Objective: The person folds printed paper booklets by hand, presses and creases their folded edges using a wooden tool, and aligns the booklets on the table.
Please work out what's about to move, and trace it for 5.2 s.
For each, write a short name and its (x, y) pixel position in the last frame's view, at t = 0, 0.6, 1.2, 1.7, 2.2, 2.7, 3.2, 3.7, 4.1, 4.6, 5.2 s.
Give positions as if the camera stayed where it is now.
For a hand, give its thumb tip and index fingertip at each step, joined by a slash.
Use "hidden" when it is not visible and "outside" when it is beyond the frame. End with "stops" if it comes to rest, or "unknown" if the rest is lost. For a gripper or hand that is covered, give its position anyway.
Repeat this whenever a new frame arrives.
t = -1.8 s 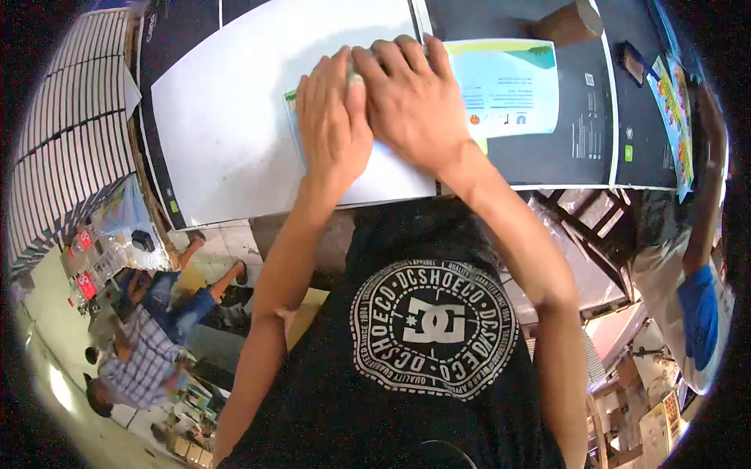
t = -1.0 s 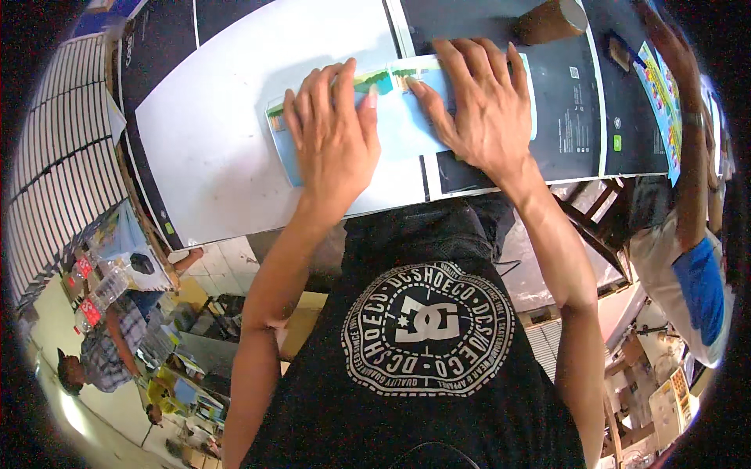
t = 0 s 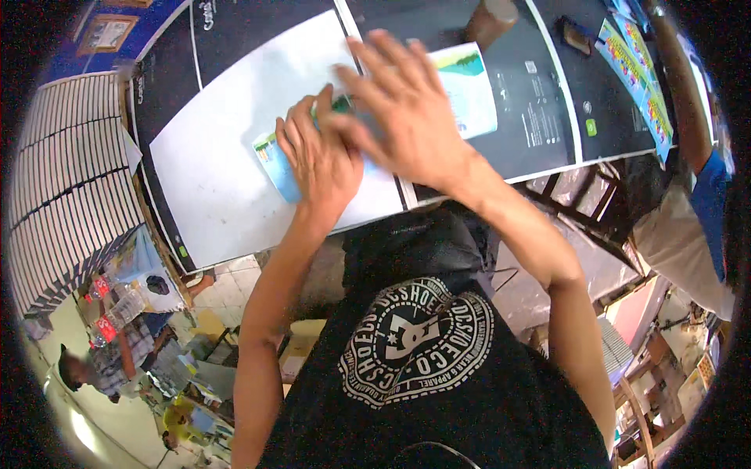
stack of folded light-blue booklets: (375, 124) (383, 124) (387, 119) stops
left hand: (354, 120)/(332, 88) (381, 111)/(362, 76) (390, 130)/(367, 84) (387, 117)/(365, 76) (391, 117)/(376, 80) (386, 127)/(363, 85) (390, 116)/(372, 78) (369, 127)/(355, 88) (384, 127)/(369, 89) (384, 121)/(365, 86) (400, 114)/(383, 76)
right hand: (343, 128)/(351, 68) (396, 98)/(405, 69) (335, 155)/(342, 55) (400, 86)/(424, 78) (390, 83)/(410, 61) (327, 146)/(331, 51) (405, 84)/(426, 67) (341, 173)/(346, 98) (352, 182)/(351, 63) (405, 214)/(384, 69) (422, 352)/(396, 211)

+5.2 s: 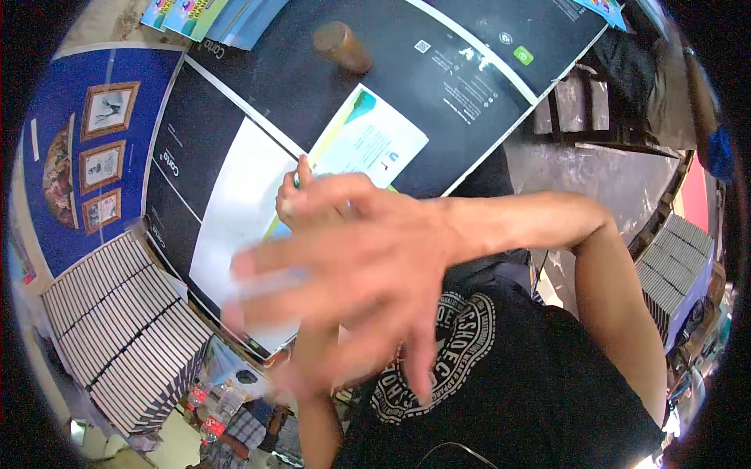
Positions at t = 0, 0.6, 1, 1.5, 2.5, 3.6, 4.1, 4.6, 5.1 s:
left hand: (349, 169)/(315, 148) (350, 175)/(318, 150) (342, 182)/(304, 160) (338, 173)/(309, 148) (313, 159)/(287, 142) (315, 158)/(302, 146) (299, 160)/(276, 145) (357, 162)/(325, 136) (330, 150)/(309, 129)
right hand: (406, 378)/(273, 314) (294, 335)/(230, 237) (360, 333)/(240, 239) (332, 162)/(329, 132) (337, 153)/(331, 121) (313, 230)/(274, 122) (320, 159)/(318, 125) (317, 232)/(263, 198) (377, 257)/(290, 134)

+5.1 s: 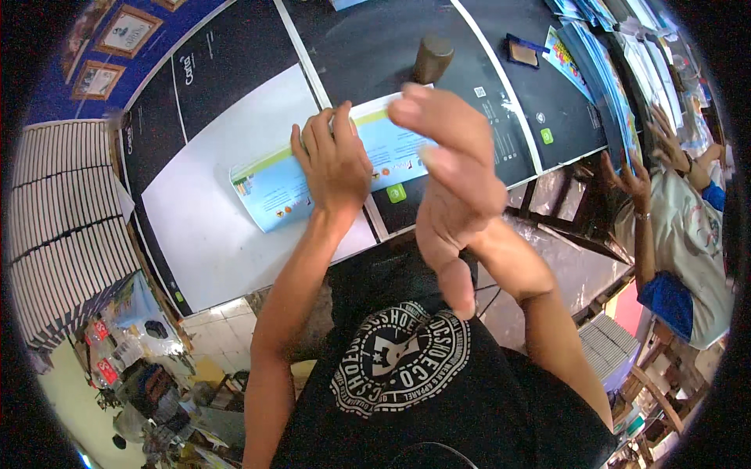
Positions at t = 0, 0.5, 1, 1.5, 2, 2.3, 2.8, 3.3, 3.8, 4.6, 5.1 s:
brown cylindrical wooden tool: (432, 60) (432, 60) (437, 59) (434, 165) (436, 130) (499, 230) (509, 286) (430, 180) (465, 160) (467, 223) (418, 176)
left hand: (353, 135)/(346, 107) (355, 131)/(348, 105) (352, 125)/(345, 105) (355, 130)/(344, 108) (357, 191)/(332, 125) (365, 193)/(336, 124) (364, 200)/(338, 130) (364, 200)/(339, 130) (364, 193)/(339, 127) (363, 194)/(338, 127) (346, 166)/(331, 119)
right hand: (399, 235)/(372, 96) (456, 44)/(490, 8) (409, 19)/(416, 44) (423, 165)/(423, 169) (411, 104)/(415, 120) (589, 342)/(508, 232) (541, 431)/(504, 352) (429, 195)/(426, 193) (478, 163)/(461, 161) (436, 241)/(434, 219) (398, 167)/(398, 173)

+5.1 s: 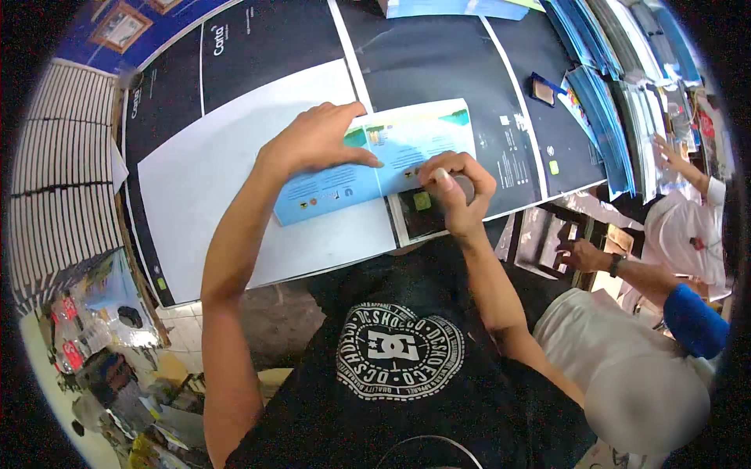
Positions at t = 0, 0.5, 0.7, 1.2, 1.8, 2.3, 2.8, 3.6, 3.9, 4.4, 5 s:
stack of folded light-blue booklets: (371, 157) (374, 159) (370, 159) (370, 157) (383, 159) (386, 154) (380, 156) (377, 152) (382, 149) (379, 149) (381, 143)
brown cylindrical wooden tool: (453, 185) (418, 210) (414, 221) (373, 229) (331, 272) (317, 275) (434, 217) (449, 156) (571, 190) (543, 179) (557, 168)
left hand: (374, 167)/(361, 119) (377, 167)/(364, 128) (377, 157)/(362, 127) (376, 160)/(365, 126) (393, 162)/(380, 131) (392, 154)/(380, 129) (386, 158)/(371, 129) (394, 182)/(377, 108) (397, 194)/(382, 124) (397, 192)/(384, 124) (392, 188)/(379, 122)
right hand: (437, 175)/(434, 180) (399, 214)/(404, 212) (420, 255)/(412, 235) (368, 265)/(365, 246) (343, 332)/(336, 291) (307, 325)/(312, 297) (428, 231)/(407, 215) (489, 132)/(453, 138) (631, 201)/(582, 181) (602, 218)/(544, 174) (595, 191)/(543, 149)

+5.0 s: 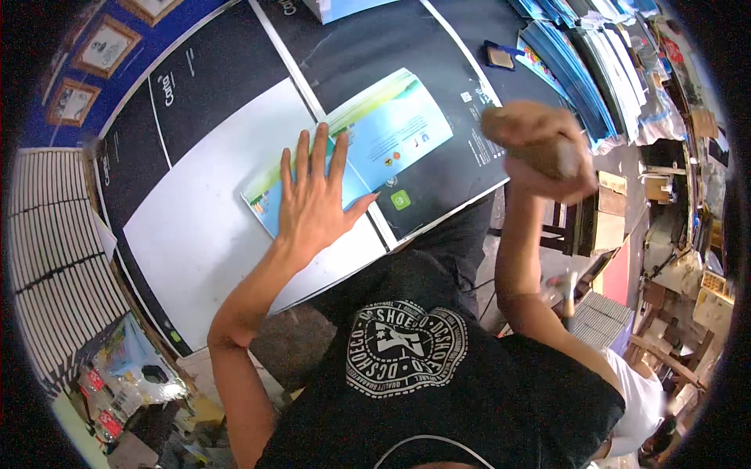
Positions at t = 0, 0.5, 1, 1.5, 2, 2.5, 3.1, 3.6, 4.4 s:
brown cylindrical wooden tool: (530, 143) (568, 280) (529, 363) (516, 373) (517, 326) (508, 142) (460, 136) (454, 136) (501, 130)
right hand: (574, 158)/(511, 126) (630, 287)/(594, 303) (639, 400)/outside (633, 404)/outside (606, 413)/(539, 398) (561, 138)/(520, 128) (488, 96)/(463, 115) (479, 115)/(439, 137) (553, 133)/(496, 128)

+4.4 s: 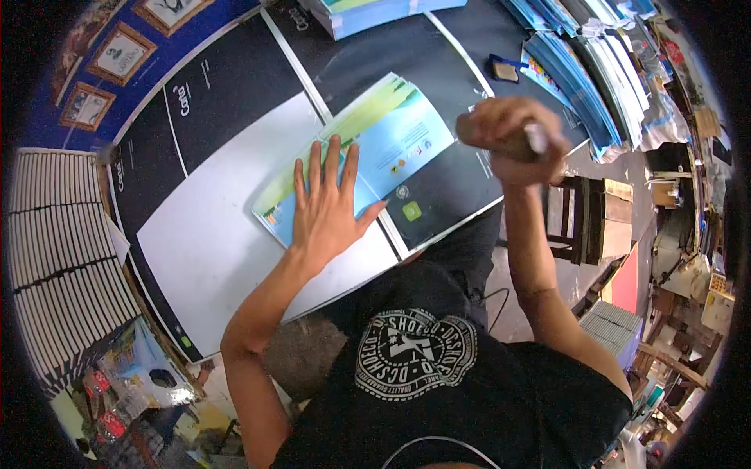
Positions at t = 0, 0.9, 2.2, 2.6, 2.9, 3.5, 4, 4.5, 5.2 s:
stack of folded light-blue booklets: (354, 162) (344, 174) (340, 156) (341, 157) (342, 158) (341, 159) (344, 157) stops
brown cylindrical wooden tool: (502, 136) (494, 209) (297, 264) (312, 303) (316, 262) (379, 204) (426, 160) (384, 184) (378, 193)
left hand: (378, 204)/(351, 145) (330, 190)/(295, 158) (331, 182)/(294, 142) (329, 179)/(296, 140) stops
right hand: (551, 137)/(498, 135) (531, 248)/(505, 235) (284, 284)/(297, 277) (299, 335)/(299, 311) (318, 297)/(316, 275) (413, 206)/(376, 206) (490, 151)/(418, 143) (406, 170)/(374, 178) (381, 181)/(368, 186)

